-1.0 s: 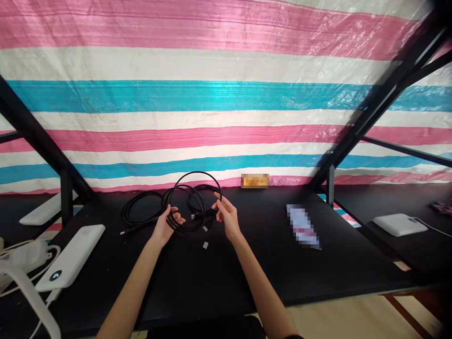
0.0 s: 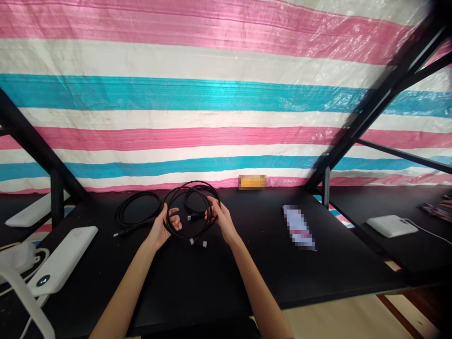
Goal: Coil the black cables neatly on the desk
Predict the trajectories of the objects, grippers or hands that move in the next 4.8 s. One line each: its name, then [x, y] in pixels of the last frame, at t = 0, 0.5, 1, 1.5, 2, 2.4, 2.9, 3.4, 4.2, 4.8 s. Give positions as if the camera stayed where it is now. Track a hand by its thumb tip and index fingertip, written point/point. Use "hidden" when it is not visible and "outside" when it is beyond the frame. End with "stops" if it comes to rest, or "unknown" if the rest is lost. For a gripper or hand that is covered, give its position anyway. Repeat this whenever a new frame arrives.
left hand: [168, 204]/[179, 211] [173, 207]/[176, 206] [177, 206]/[176, 202] [172, 204]/[174, 204] [168, 205]/[172, 200] [194, 220]/[196, 208] [270, 285]/[258, 274] [263, 283]/[255, 268] [259, 276]/[243, 258] [253, 269]/[238, 256]
right hand: [213, 201]/[208, 197] [209, 204]/[210, 198] [210, 204]/[208, 201] [210, 205]/[210, 199] [212, 203]/[208, 202] [210, 207]/[209, 203] stops

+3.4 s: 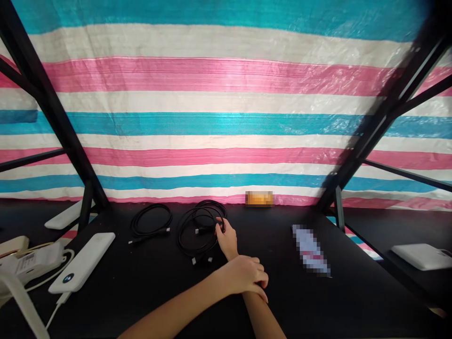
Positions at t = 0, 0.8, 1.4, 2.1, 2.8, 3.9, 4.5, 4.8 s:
left hand: [270, 305]/[261, 289] [266, 297]/[249, 276] [259, 288]/[244, 273] [255, 275]/[249, 264] [180, 219]/[178, 218] [171, 217]/[177, 222] [166, 218]/[164, 229] [130, 217]/[139, 227]
right hand: [218, 224]/[216, 219] [217, 224]/[216, 218] [218, 225]/[216, 219] [217, 224]/[216, 219] [214, 220]/[213, 215] [220, 216]/[216, 216] [234, 212]/[229, 211] [246, 211]/[240, 210]

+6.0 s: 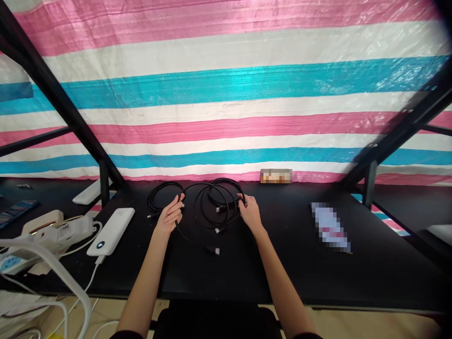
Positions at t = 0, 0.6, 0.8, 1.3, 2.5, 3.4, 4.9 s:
black cable with silver plugs: [209, 209] [206, 209] [205, 210] [202, 211] [197, 207] [203, 209] [201, 206]
left hand: [176, 198]/[181, 194] [174, 197]/[179, 193] [174, 197]/[179, 192] [174, 197]/[179, 193] [159, 195]/[170, 184] [180, 194]/[183, 201] [176, 196]/[175, 193]
right hand: [241, 200]/[237, 195] [236, 205]/[231, 199] [234, 205]/[228, 200] [227, 205]/[223, 202] [226, 204]/[225, 196] [229, 199]/[225, 192] [232, 196]/[229, 189]

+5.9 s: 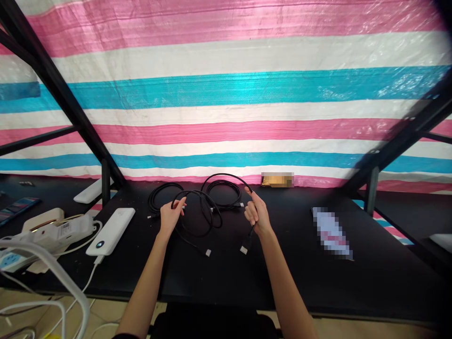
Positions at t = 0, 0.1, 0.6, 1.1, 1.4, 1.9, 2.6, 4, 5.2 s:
black cable with silver plugs: [210, 209] [211, 209] [211, 210] [211, 209] [203, 205] [209, 210] [209, 209] [196, 209] [198, 211]
left hand: [185, 199]/[186, 207] [185, 199]/[186, 207] [184, 199]/[186, 209] [183, 197]/[184, 208] [166, 192]/[171, 204] [175, 195]/[180, 204] [178, 196]/[184, 198] [146, 195]/[151, 206] [146, 197]/[153, 208]
right hand: [252, 192]/[241, 188] [252, 193]/[241, 189] [250, 193]/[240, 188] [251, 192]/[240, 190] [253, 192]/[244, 189] [250, 196]/[241, 191] [249, 192]/[243, 187] [270, 193]/[260, 185] [259, 194]/[254, 183]

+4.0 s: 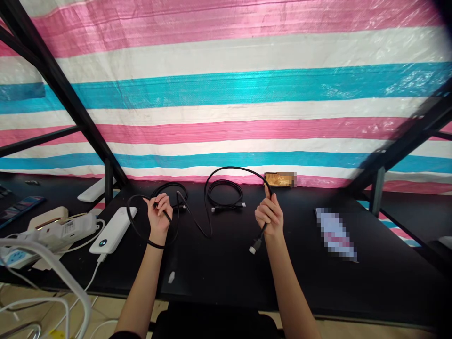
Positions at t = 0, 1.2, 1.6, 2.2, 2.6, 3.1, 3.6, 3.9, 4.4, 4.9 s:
black cable with silver plugs: [198, 209] [199, 210] [201, 212] [210, 212] [213, 213] [213, 213] [214, 217] [215, 228] [217, 233] [219, 224]
left hand: [148, 194]/[153, 205] [148, 196]/[155, 207] [154, 195]/[158, 207] [180, 193]/[182, 199] [192, 199]/[195, 203] [198, 201]/[195, 195] [201, 202]/[204, 203] [205, 207]/[208, 203] [208, 211]/[210, 211] [209, 209]/[214, 211]
right hand: [272, 193]/[262, 184] [261, 194]/[256, 183] [246, 195]/[238, 190] [238, 195]/[229, 189] [230, 204]/[225, 192] [227, 203]/[224, 195] [228, 203]/[230, 191] [227, 208]/[229, 192] [226, 208]/[224, 206] [234, 200]/[231, 203]

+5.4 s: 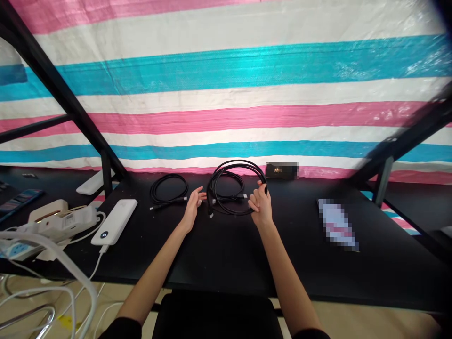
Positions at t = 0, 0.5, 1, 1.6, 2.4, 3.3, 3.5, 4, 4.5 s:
black cable with silver plugs: [236, 187] [237, 187] [232, 191] [219, 205] [220, 222] [218, 220] [222, 216] [221, 218] [214, 214]
left hand: [197, 191]/[204, 188] [208, 198]/[214, 197] [203, 194]/[212, 199] [208, 196]/[209, 201] [209, 198]/[211, 208] [209, 203]/[208, 210] [212, 205]/[203, 217] [212, 205]/[201, 215] [200, 199]/[187, 211]
right hand: [263, 183]/[257, 183] [266, 182]/[259, 183] [257, 183]/[251, 184] [233, 191]/[229, 190] [229, 195]/[222, 194] unknown

